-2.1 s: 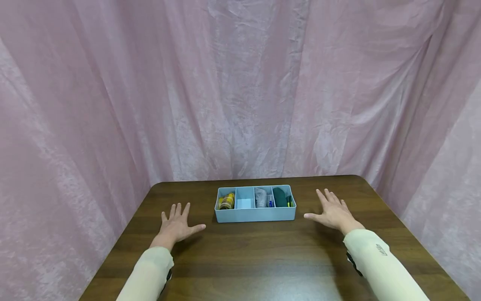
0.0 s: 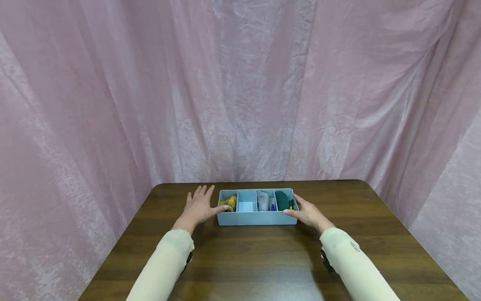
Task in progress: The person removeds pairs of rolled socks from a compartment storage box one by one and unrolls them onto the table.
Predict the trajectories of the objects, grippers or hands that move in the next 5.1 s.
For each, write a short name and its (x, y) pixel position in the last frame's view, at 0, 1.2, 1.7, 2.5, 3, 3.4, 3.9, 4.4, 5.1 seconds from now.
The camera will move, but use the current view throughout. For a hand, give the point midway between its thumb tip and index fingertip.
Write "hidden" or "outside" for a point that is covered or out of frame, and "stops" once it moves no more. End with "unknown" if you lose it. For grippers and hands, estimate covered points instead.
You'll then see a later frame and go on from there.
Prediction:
yellow and brown plaid sock: (231, 202) (231, 202) (231, 202) (231, 201) (232, 200) (233, 200) (232, 200) (227, 191) (237, 198)
left hand: (218, 195) (226, 188) (229, 192) (229, 199) (229, 206) (229, 206) (229, 206) (223, 188) (236, 191)
right hand: (287, 201) (287, 201) (287, 202) (287, 202) (287, 202) (287, 202) (287, 202) (287, 201) (245, 187)

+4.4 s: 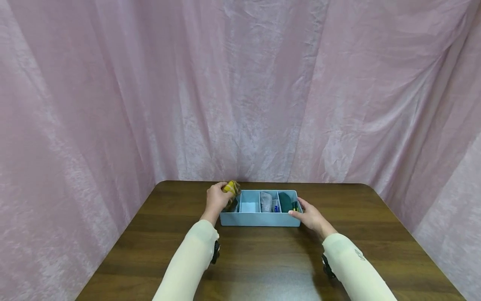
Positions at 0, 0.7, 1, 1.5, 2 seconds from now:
yellow and brown plaid sock: (232, 191) (242, 199) (238, 205) (228, 209) (214, 224)
left hand: (227, 188) (241, 191) (236, 194) (220, 201) (209, 213)
right hand: (291, 203) (250, 188) (240, 198) (230, 202) (219, 220)

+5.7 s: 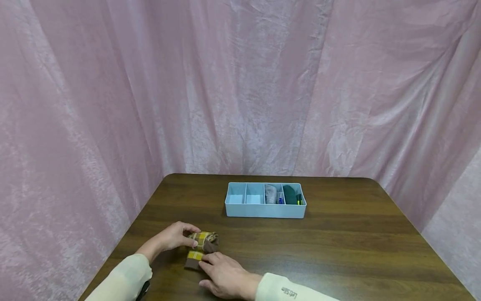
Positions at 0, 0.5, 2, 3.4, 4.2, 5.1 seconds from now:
yellow and brown plaid sock: (201, 247) (202, 247) (205, 241) (204, 238) (206, 235) (206, 233)
left hand: (198, 237) (198, 236) (202, 225) (202, 214) (207, 210) (203, 202)

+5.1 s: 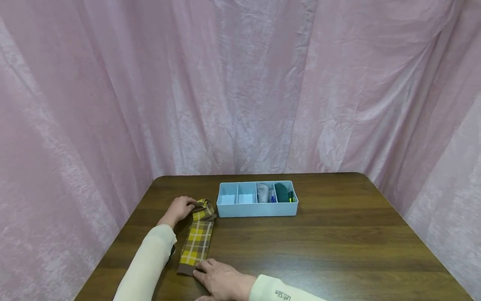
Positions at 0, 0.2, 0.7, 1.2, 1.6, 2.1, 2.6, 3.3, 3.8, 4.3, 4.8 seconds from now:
yellow and brown plaid sock: (198, 236) (199, 234) (199, 233) (199, 232) (199, 232) (200, 232) (197, 233) (189, 227) stops
left hand: (194, 204) (194, 199) (195, 202) (193, 197) (202, 204) (202, 204) (199, 206) (169, 212) (158, 222) stops
right hand: (192, 285) (193, 284) (194, 285) (193, 285) (193, 284) (193, 287) (190, 287) (211, 255) (220, 240) (201, 254) (206, 247)

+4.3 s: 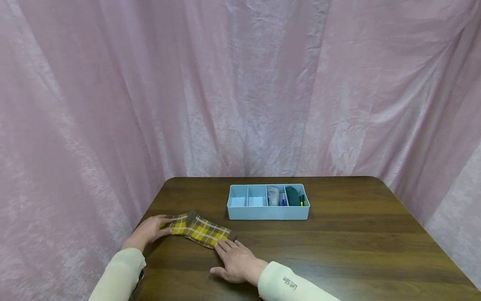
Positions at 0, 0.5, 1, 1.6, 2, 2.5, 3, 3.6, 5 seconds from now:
yellow and brown plaid sock: (197, 228) (197, 227) (195, 227) (189, 231) (186, 233) (185, 233) (194, 231) (194, 229) hidden
left hand: (171, 225) (169, 226) (163, 233) (159, 244) (156, 250) (173, 233) (190, 235) (195, 229) unknown
right hand: (211, 256) (216, 249) (219, 242) (215, 243) (212, 242) (213, 238) unknown

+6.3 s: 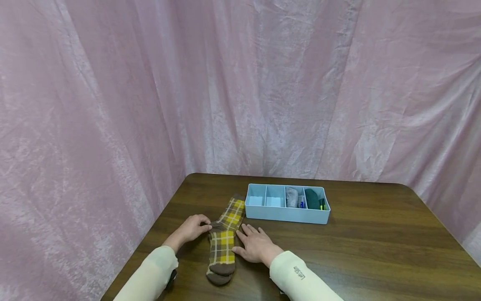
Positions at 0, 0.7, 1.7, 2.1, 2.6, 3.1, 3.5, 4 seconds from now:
yellow and brown plaid sock: (222, 232) (216, 232) (207, 233) (203, 228) (201, 231) (200, 235) (195, 246) (195, 246)
yellow and brown plaid sock: (219, 280) (219, 280) (219, 280) (219, 280) (219, 280) (219, 280) (219, 280) (222, 241)
left hand: (209, 226) (202, 226) (206, 224) (202, 225) (203, 231) (201, 233) (220, 227) (219, 226)

